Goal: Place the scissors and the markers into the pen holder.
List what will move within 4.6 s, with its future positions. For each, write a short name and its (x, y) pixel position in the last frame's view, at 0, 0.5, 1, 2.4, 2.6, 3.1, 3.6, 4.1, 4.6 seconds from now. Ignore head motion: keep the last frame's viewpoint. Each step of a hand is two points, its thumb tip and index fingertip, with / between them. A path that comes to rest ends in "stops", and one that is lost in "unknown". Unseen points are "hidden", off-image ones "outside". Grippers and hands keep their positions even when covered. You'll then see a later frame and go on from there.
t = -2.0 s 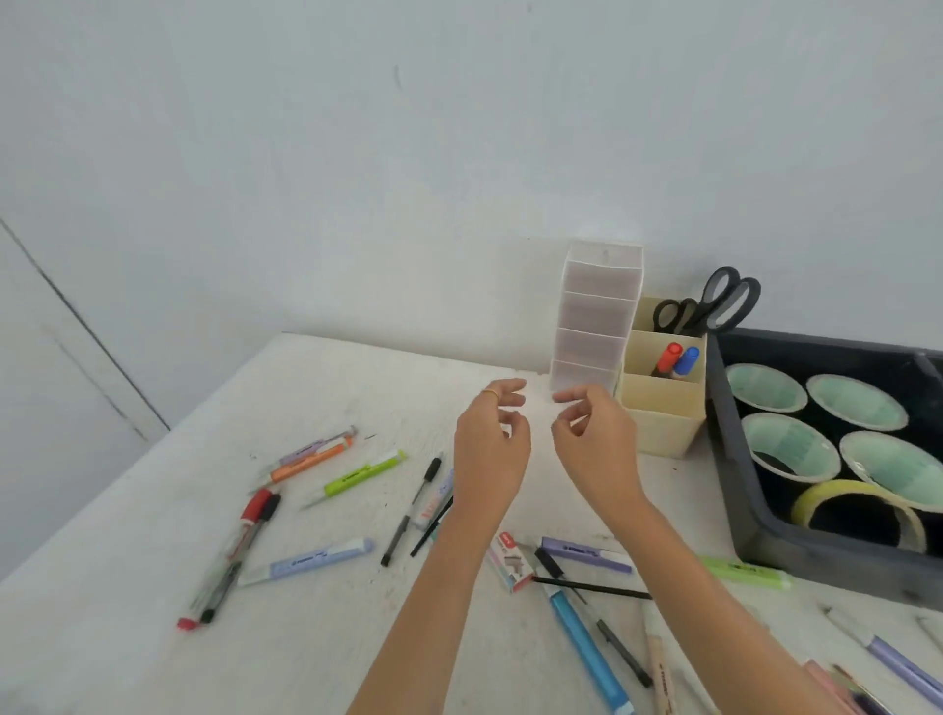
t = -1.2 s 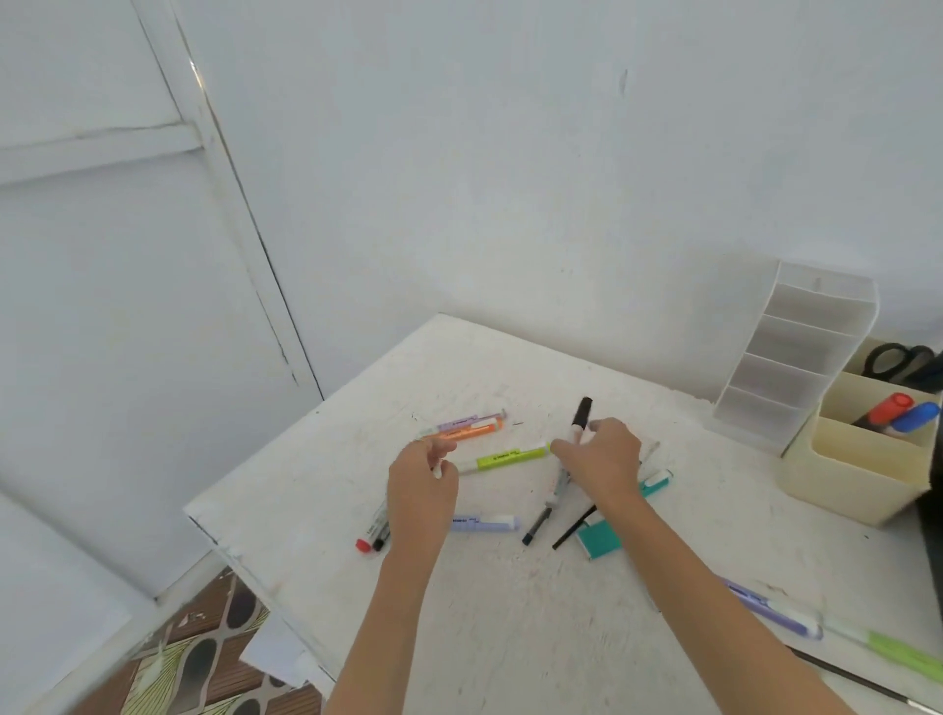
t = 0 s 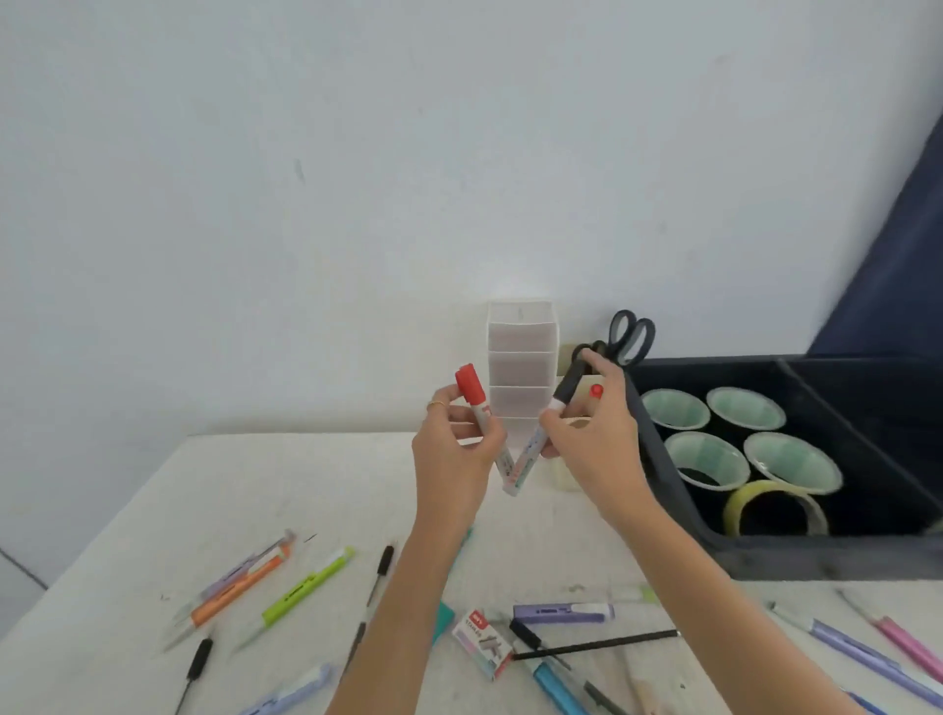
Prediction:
red-capped marker: (485, 420) (577, 370) (585, 391) (582, 401) stops
black-capped marker: (544, 427) (646, 352) (634, 385) (628, 398) stops
black paintbrush: (604, 644) (604, 644) (604, 644) (629, 664) (656, 651) outside outside outside (805, 435)
blue paintbrush: (866, 705) (866, 705) (866, 705) (866, 705) (866, 705) (866, 705) outside outside (673, 407)
left hand: (495, 410)/(478, 386) (589, 369)/(589, 355) (601, 387)/(595, 392) (599, 640)/(599, 613) (604, 632)/(608, 615) (814, 668)/(813, 654) outside/(873, 681) (916, 638)/(910, 607) (653, 391)/(661, 376)
right hand: (548, 409)/(579, 352) (643, 356)/(662, 314) (623, 388)/(623, 372) (700, 672)/(674, 643) (699, 668)/(683, 645) outside/(927, 672) outside (928, 641)/(907, 641) (736, 405)/(728, 397)

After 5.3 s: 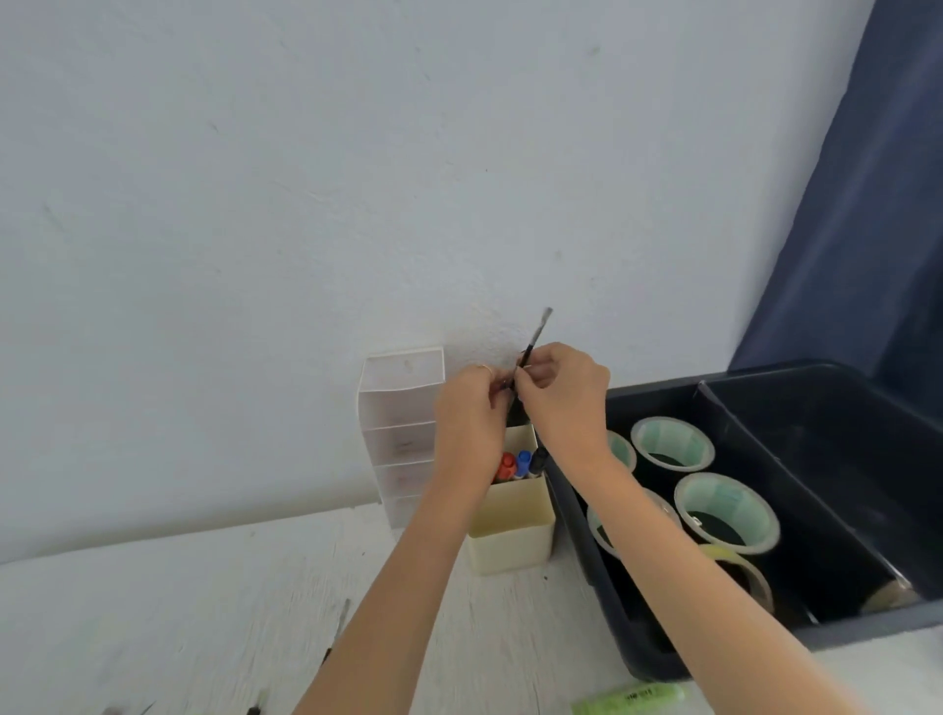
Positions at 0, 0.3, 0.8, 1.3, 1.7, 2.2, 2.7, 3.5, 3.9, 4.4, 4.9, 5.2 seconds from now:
black paintbrush: (522, 364) (523, 391) hidden hidden hidden hidden hidden hidden hidden hidden hidden hidden
black paintbrush: (332, 646) (332, 646) (332, 646) (332, 646) (332, 646) (321, 697) (326, 673) (359, 595) (509, 409) (509, 377) (508, 393) hidden
left hand: (506, 385)/(518, 378) (496, 403)/(511, 394) (472, 407)/(484, 376) (281, 597)/(296, 554) outside outside outside (229, 679)/(255, 646) (348, 513)/(352, 480) (367, 434)/(369, 413) (384, 470)/(342, 435) (294, 606)/(291, 563)
right hand: (518, 367)/(518, 364) (513, 410)/(513, 402) (563, 384)/(544, 355) (372, 578)/(356, 573) (298, 661)/(332, 671) (322, 657)/(332, 659) (328, 640)/(335, 642) (324, 581)/(329, 589) (504, 406)/(516, 385) (501, 384)/(510, 368) (509, 412)/(507, 390) (415, 515)/(395, 499)

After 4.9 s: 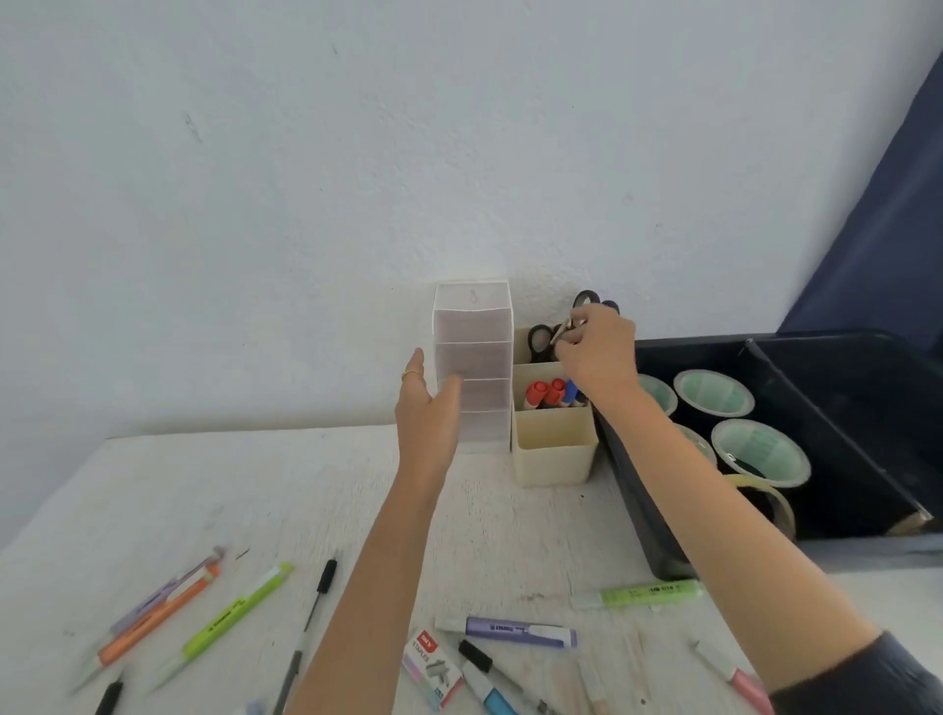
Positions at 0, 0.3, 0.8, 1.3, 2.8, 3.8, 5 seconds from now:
black ballpoint pen: (108, 700) (108, 700) (108, 700) outside (544, 411) hidden hidden
black ballpoint pen: (306, 631) (306, 631) (306, 631) (296, 649) (600, 417) hidden hidden
black ballpoint pen: (508, 680) (508, 680) (508, 680) (508, 680) (508, 680) (549, 711) outside
left hand: (456, 375)/(419, 345) (384, 467)/(380, 436) outside/(155, 677) outside (552, 402)/(550, 376) (526, 570)/(530, 521) outside
right hand: (567, 342)/(566, 323) (488, 407)/(472, 391) (321, 632)/(282, 635) (312, 656)/(272, 671) (599, 416)/(601, 397) (551, 689)/(539, 654) outside

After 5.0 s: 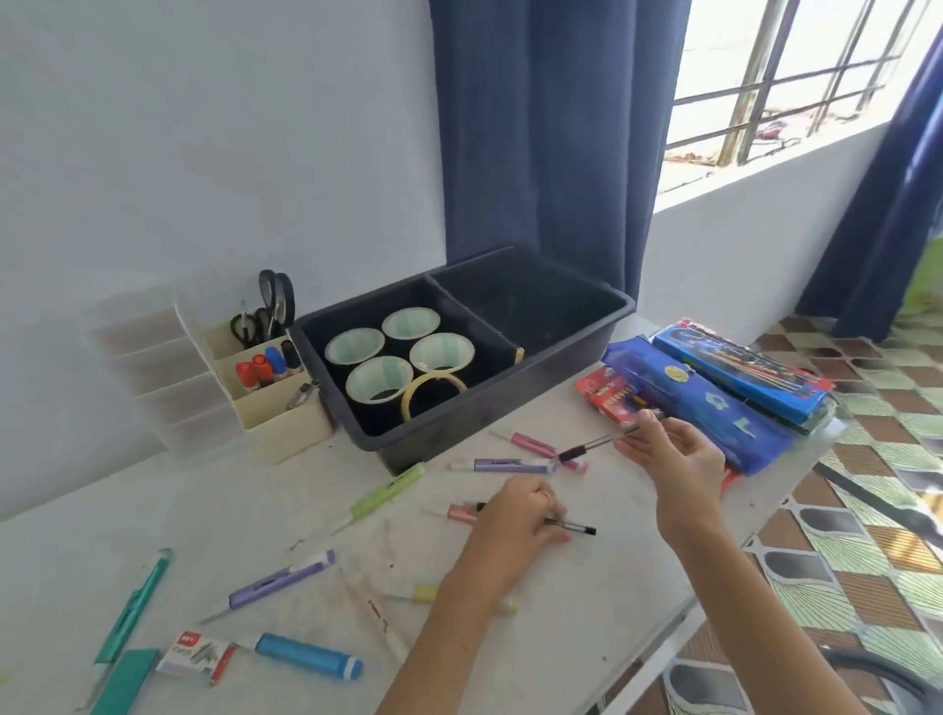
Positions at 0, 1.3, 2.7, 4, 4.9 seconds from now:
black ballpoint pen: (607, 439) (301, 370) hidden hidden hidden
black ballpoint pen: (536, 517) (200, 366) hidden hidden hidden
magenta highlighter: (538, 447) (538, 447) (538, 447) (562, 450) (43, 341)
purple highlighter: (504, 466) (504, 466) (504, 466) (593, 416) (166, 311)
left hand: (570, 527)/(565, 504) (233, 368)/(220, 354) (361, 432)/(372, 419) (565, 454)/(568, 429) (62, 351)/(54, 332)
right hand: (646, 410)/(641, 415) (284, 367)/(286, 355) (413, 435)/(393, 437) (592, 419)/(614, 397) (198, 313)/(184, 299)

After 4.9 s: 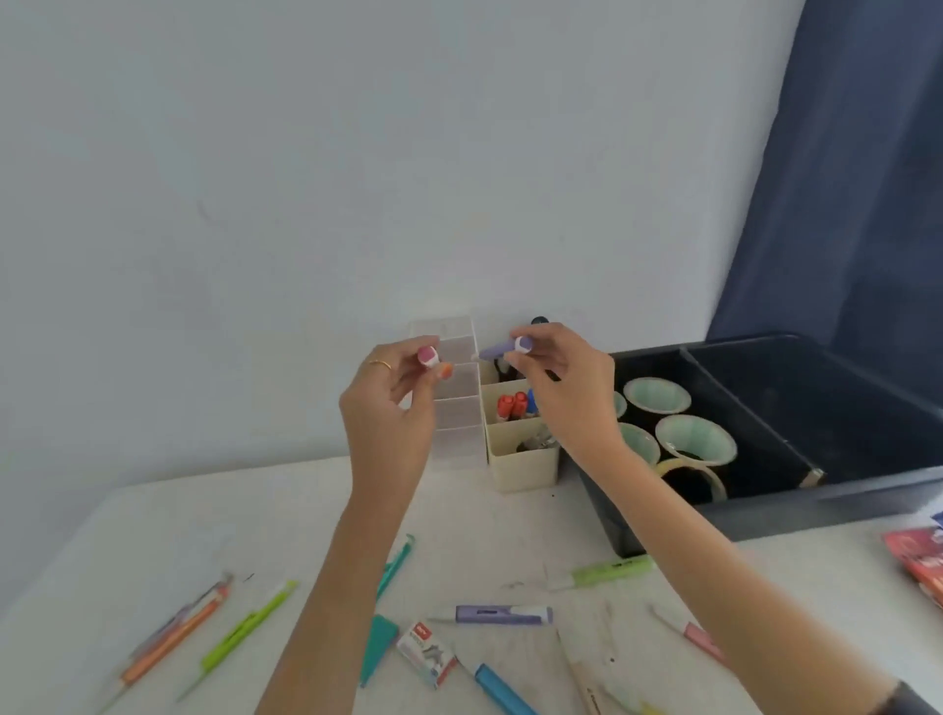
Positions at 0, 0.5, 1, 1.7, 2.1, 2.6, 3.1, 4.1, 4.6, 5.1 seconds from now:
magenta highlighter: (429, 357) (433, 348) (457, 357) stops
purple highlighter: (505, 349) (470, 357) stops
purple highlighter: (494, 615) (494, 615) (494, 615) (494, 615) (528, 618) (511, 570) (421, 453) (399, 330) (427, 359) (425, 362)
light green highlighter: (601, 574) (601, 574) (601, 574) (601, 574) (609, 572) (587, 582) (530, 449) (444, 361) stops
left hand: (434, 366)/(437, 351) (439, 354)/(443, 336) (462, 359)/(468, 353) (474, 464)/(488, 412) (538, 590)/(534, 571) (529, 576)/(536, 539) (434, 425)/(422, 421) (409, 333)/(403, 313) (432, 364)/(440, 358) (431, 377)/(437, 372)
right hand: (519, 354)/(516, 341) (478, 364)/(473, 363) (479, 360)/(466, 356) (519, 440)/(501, 433) (610, 608)/(574, 553) (577, 581)/(564, 555) (519, 450)/(516, 439) (446, 367)/(436, 361) (452, 360)/(448, 363) (462, 374)/(455, 362)

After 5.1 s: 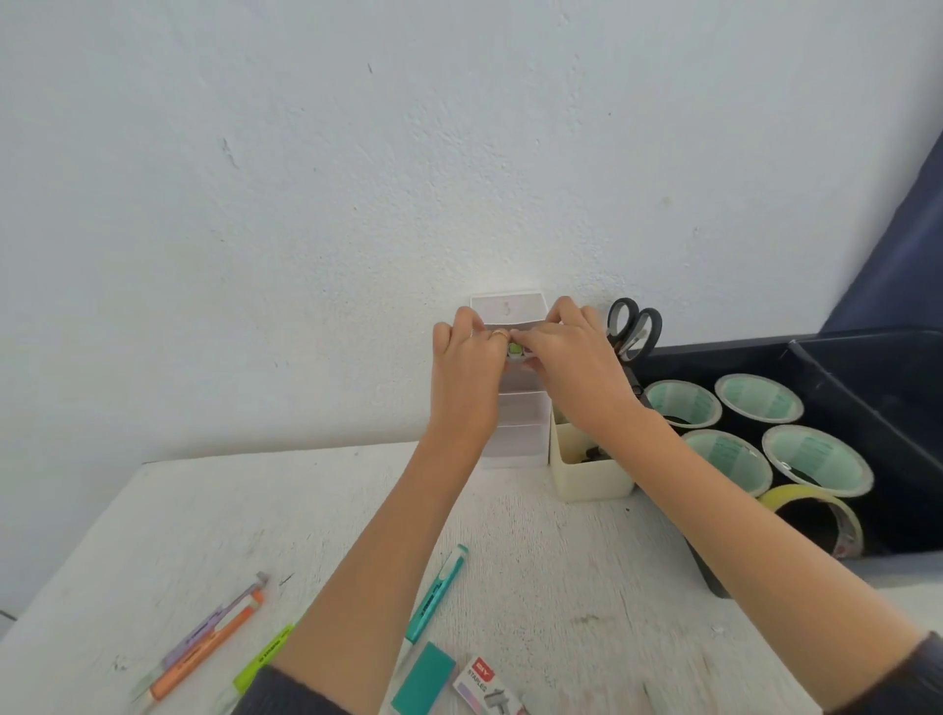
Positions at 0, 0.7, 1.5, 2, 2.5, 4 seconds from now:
teal highlighter: (432, 601) (425, 616) (509, 330) (484, 351) stops
orange highlighter: (200, 652) (200, 652) (200, 652) (200, 652) (200, 652) (266, 601)
lime yellow highlighter: (264, 659) (264, 659) (264, 659) (264, 659) (264, 659) (302, 618)
left hand: (493, 366)/(501, 361) (398, 525)/(409, 508) (429, 386)/(446, 375) (421, 336)/(482, 340) (429, 335)/(477, 338) (278, 595)/(276, 589)
right hand: (529, 364)/(522, 350) (456, 567)/(427, 549) (517, 329)/(526, 306) (476, 352)/(467, 346) (488, 341)/(484, 327) (346, 593)/(344, 589)

